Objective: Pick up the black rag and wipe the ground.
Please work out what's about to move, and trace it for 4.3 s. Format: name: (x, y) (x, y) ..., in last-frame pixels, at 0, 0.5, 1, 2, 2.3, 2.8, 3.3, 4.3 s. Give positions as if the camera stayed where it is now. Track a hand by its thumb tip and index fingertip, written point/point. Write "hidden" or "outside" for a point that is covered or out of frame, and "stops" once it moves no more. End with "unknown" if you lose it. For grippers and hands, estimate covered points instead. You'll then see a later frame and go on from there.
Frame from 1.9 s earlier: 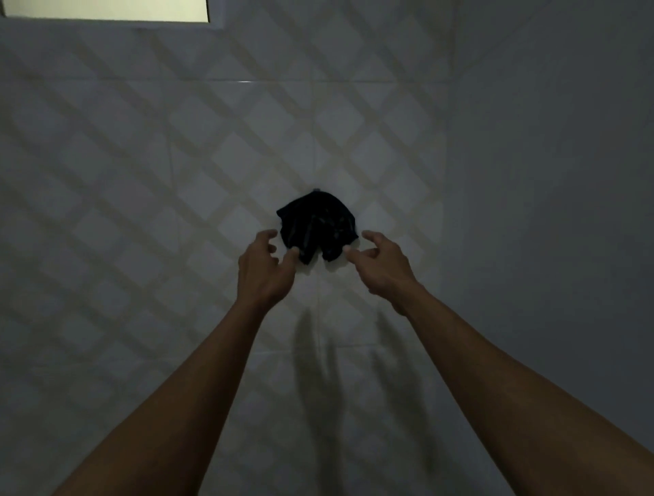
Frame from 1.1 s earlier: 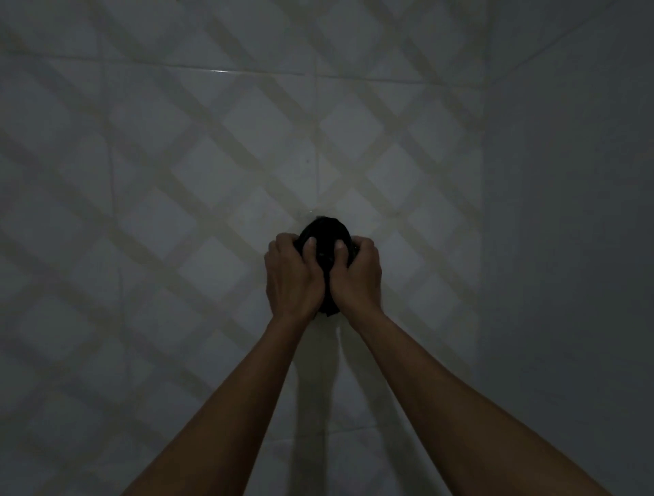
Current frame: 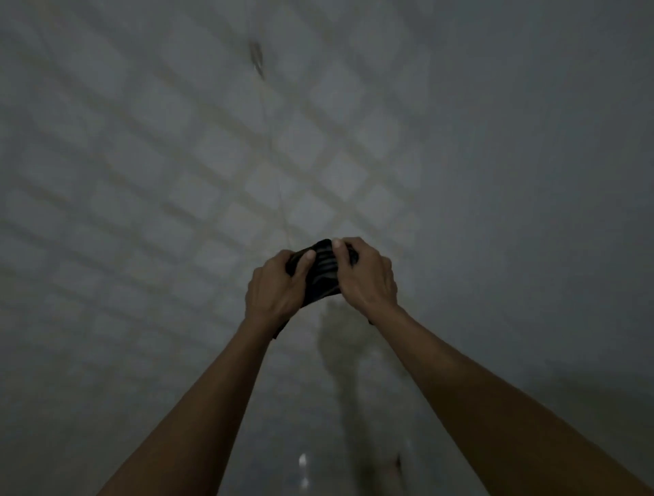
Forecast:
black striped rag: (322, 270) (331, 457) outside outside (330, 495) (330, 494) outside outside
left hand: (310, 247)/(303, 259) (320, 445)/(310, 429) outside (322, 488)/(320, 477) (324, 495)/(320, 479) (325, 494)/(322, 477) outside outside
right hand: (338, 236)/(337, 243) (339, 425)/(347, 411) outside (336, 487)/(337, 475) (334, 493)/(336, 477) (333, 494)/(337, 477) outside outside

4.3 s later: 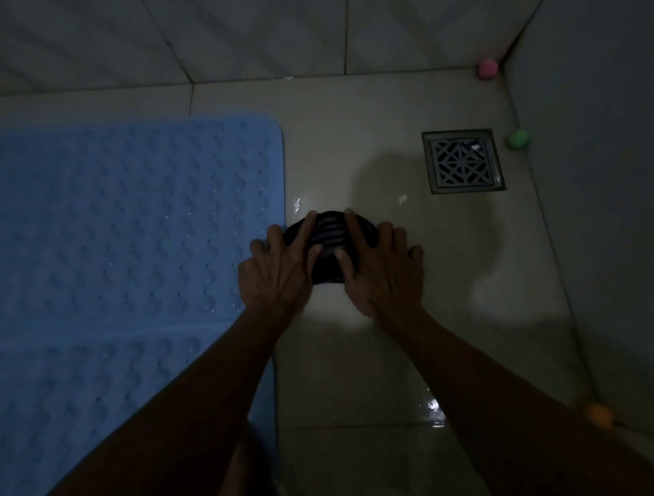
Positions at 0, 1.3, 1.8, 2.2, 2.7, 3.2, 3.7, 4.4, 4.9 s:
black striped rag: (329, 246) outside outside outside outside outside outside outside outside
left hand: (317, 245)/(307, 206) outside/(294, 456) outside outside outside outside outside outside outside
right hand: (342, 249)/(355, 209) outside/(363, 451) outside outside outside outside outside outside outside

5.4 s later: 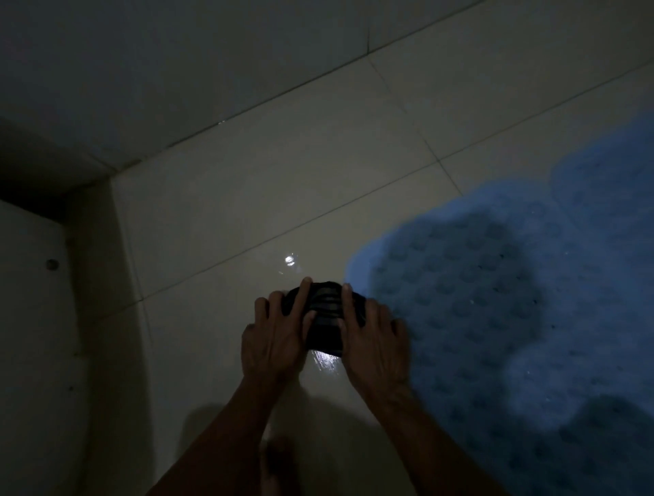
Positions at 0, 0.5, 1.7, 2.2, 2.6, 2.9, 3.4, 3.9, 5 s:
black striped rag: (324, 317) (319, 254) (405, 180) (461, 156) (498, 138) (532, 121) (566, 108) (623, 88) outside
left hand: (311, 310)/(301, 280) (305, 244)/(304, 218) (399, 166)/(404, 143) (457, 139)/(468, 113) (492, 128)/(498, 114) (530, 107)/(546, 82) (563, 92)/(579, 72) (620, 73)/(636, 52) outside
right hand: (348, 322)/(355, 290) (337, 266)/(353, 234) (420, 193)/(444, 175) (478, 166)/(498, 158) (511, 154)/(543, 140) (530, 147)/(574, 125) (587, 121)/(614, 113) (617, 120)/outside outside

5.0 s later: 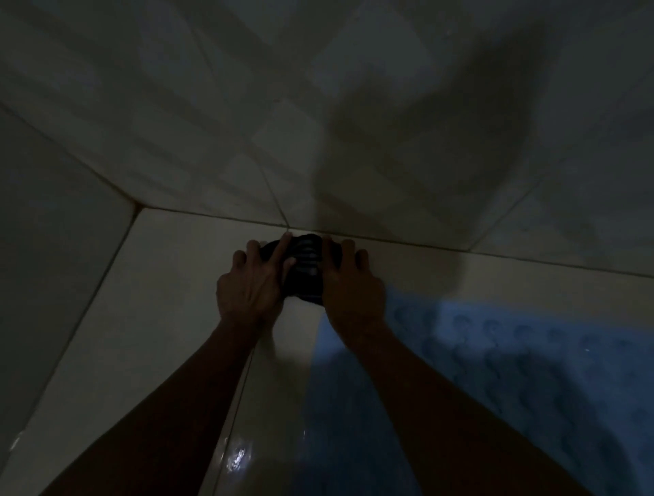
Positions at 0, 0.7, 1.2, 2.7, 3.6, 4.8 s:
black striped rag: (306, 267) (338, 263) (370, 271) (626, 308) outside outside
left hand: (291, 260)/(284, 228) (320, 254)/(317, 229) (351, 268)/(345, 256) (630, 299)/(595, 267) outside outside
right hand: (334, 278)/(337, 257) (361, 270)/(358, 231) (389, 279)/(392, 239) (642, 314)/outside outside outside

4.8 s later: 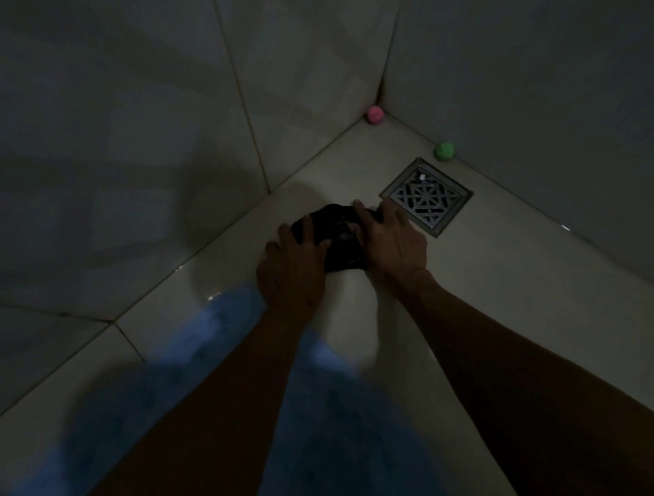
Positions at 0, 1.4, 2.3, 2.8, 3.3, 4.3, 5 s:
black striped rag: (336, 237) (324, 274) hidden hidden hidden hidden hidden
left hand: (325, 237)/(301, 211) (288, 229)/(278, 213) unknown
right hand: (353, 225)/(360, 200) (363, 238)/(369, 220) unknown

